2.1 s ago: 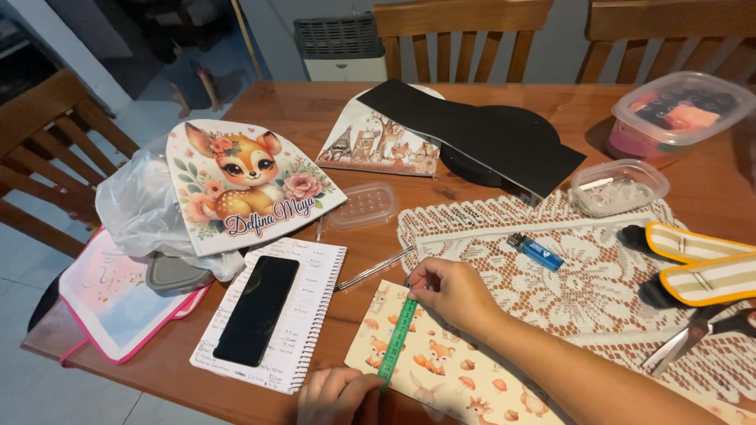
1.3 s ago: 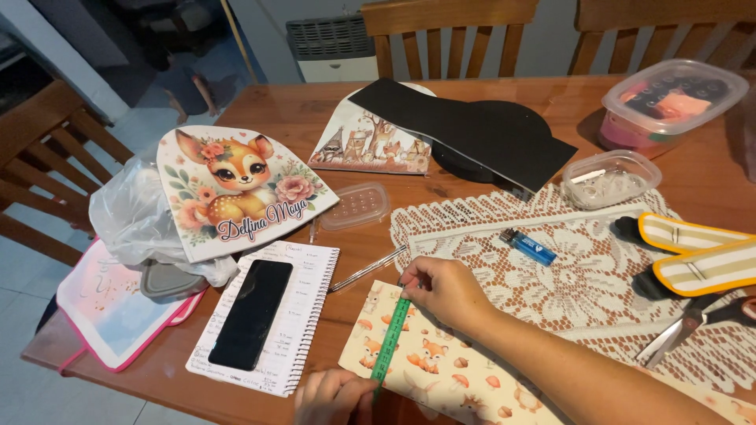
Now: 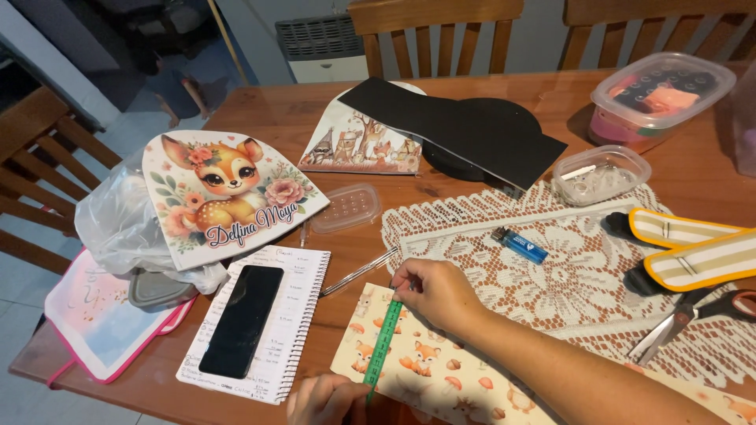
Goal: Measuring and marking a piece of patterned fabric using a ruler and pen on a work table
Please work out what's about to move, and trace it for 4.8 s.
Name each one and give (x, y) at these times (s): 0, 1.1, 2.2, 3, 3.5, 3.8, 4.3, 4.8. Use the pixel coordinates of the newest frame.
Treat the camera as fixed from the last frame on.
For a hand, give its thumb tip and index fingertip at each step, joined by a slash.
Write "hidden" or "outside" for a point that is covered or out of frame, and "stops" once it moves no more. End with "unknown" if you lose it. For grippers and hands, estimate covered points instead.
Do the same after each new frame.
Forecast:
left hand: (364, 389)/(369, 389) (364, 395)/(369, 390) (363, 395)/(370, 391) (363, 394)/(371, 391) (359, 404)/(368, 394) (362, 408)/(370, 396) (362, 412)/(369, 393) (368, 402)/(371, 400)
right hand: (397, 294)/(397, 289) (398, 294)/(397, 290) (399, 295)/(399, 290) (399, 294)/(400, 290) (392, 306)/(399, 290) stops

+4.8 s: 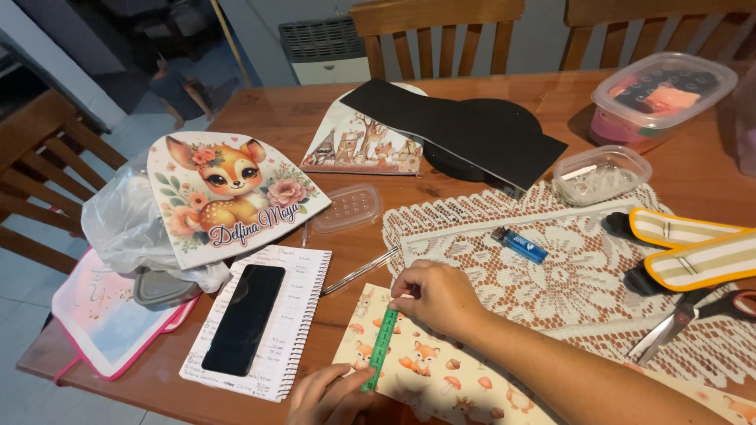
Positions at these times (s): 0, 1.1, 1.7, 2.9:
green measuring tape: (380, 348) (383, 324) (381, 326) (378, 337)
clear ballpoint pen: (360, 272) (349, 281) (386, 285) (382, 286)
left hand: (368, 400)/(371, 398) (370, 370)/(381, 358) stops
right hand: (392, 306)/(398, 298) (365, 274)/(358, 269) (369, 275)/(372, 294) (384, 327)/(374, 326)

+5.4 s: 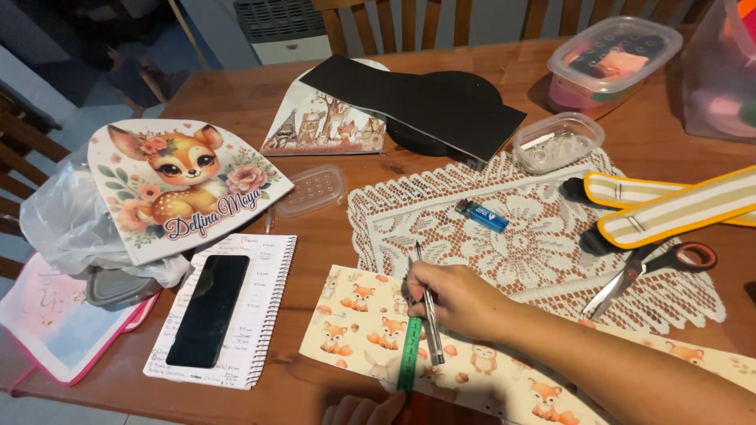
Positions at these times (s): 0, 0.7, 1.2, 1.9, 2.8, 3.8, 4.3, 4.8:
green measuring tape: (410, 352) (408, 354) (410, 345) (408, 348) (409, 351) (406, 343) (435, 354) (474, 365)
clear ballpoint pen: (429, 307) (429, 305) (427, 301) (434, 301) (419, 298) (422, 299) (471, 316) (492, 318)
left hand: (407, 402)/(402, 392) (407, 403)/(401, 395) (392, 388)/(407, 389) (409, 390)/(400, 406) (410, 388)/(400, 406) (400, 390)/(395, 381) (415, 404)/(414, 398) (475, 398)/outside
right hand: (412, 312)/(418, 299) (410, 310)/(417, 299) (411, 316)/(421, 292) (411, 330)/(397, 332) (405, 325)/(400, 335) (414, 323)/(413, 294) (441, 314)/(452, 301) (470, 316)/(483, 302)

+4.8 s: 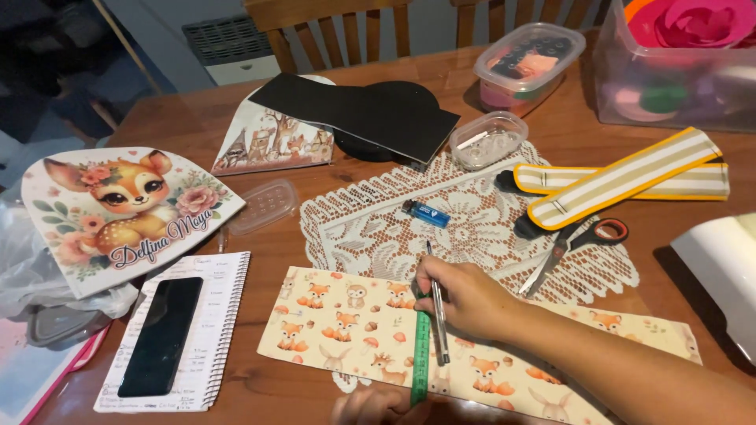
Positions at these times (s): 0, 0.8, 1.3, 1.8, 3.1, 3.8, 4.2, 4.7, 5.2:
green measuring tape: (422, 352) (422, 350) (423, 343) (424, 328) (425, 326) (422, 342) (422, 341) (422, 337) (423, 334)
clear ballpoint pen: (437, 306) (436, 306) (438, 305) (483, 282) (469, 279) (428, 283) (428, 285) (434, 291) (443, 305)
left hand: (422, 381)/(404, 419) (420, 393)/(427, 389) (422, 388)/(429, 385) (429, 368)/(428, 363) (418, 378)/(428, 367) (425, 368)/(427, 363) (422, 373)/(424, 368) (423, 369)/(424, 364) (417, 380)/(428, 370)
right hand: (418, 307)/(428, 292) (417, 311)/(427, 292) (418, 310)/(430, 292) (435, 292)/(418, 291) (444, 318)/(439, 322) (418, 322)/(412, 322) (421, 324)/(414, 324) (415, 305)/(401, 307) (420, 307)/(422, 299)

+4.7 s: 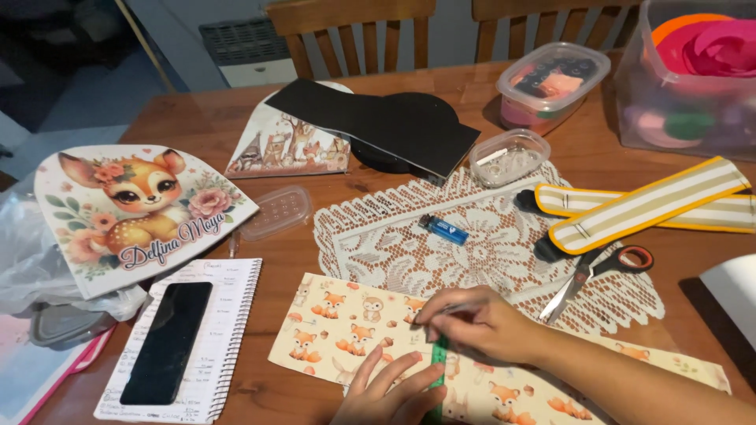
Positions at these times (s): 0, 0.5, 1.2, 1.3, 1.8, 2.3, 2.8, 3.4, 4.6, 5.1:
green measuring tape: (438, 357) (439, 354) (544, 388) (539, 417) (546, 415) (543, 410) (546, 413) (539, 390) (538, 390) (622, 424)
clear ballpoint pen: (455, 311) (461, 324) (580, 345) (574, 347) (571, 348) (572, 335) (573, 337) (642, 384) outside (687, 421)
left hand: (439, 390)/(441, 386) (431, 401)/(443, 391) outside outside/(559, 412) outside/(560, 395) outside/(558, 384) outside/(563, 386) outside/(543, 352) (500, 393)/(532, 345) outside/(606, 352)
right hand: (434, 324)/(420, 325) (438, 325)/(441, 317) (537, 350)/(551, 334) (534, 347)/(550, 333) (532, 348)/(548, 333) (534, 337)/(550, 318) (534, 338)/(551, 319) (584, 394)/(578, 387) (635, 405)/(614, 389) (657, 413)/(666, 402)

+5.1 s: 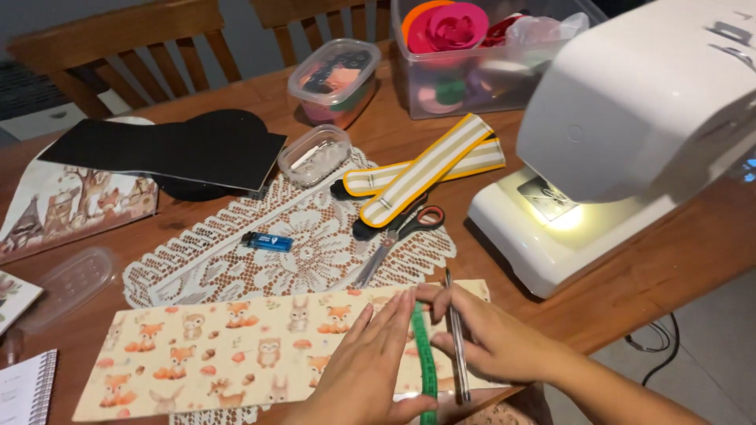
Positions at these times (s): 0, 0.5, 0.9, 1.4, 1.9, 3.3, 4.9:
green measuring tape: (426, 358) (445, 350) (440, 351) (437, 356) (431, 352) (427, 344) hidden
clear ballpoint pen: (456, 335) (479, 321) (489, 345) (471, 349) (475, 349) (477, 314) hidden
left hand: (430, 407)/(410, 301) (442, 399)/(443, 322) (443, 399)/(448, 342) (441, 399)/(447, 338) (441, 399)/(435, 332) (443, 395)/(418, 301) unknown
right hand: (435, 339)/(443, 326) (446, 338)/(468, 307) (451, 338)/(473, 328) (452, 339)/(466, 335) (457, 334)/(471, 336) (444, 328)/(435, 323) unknown

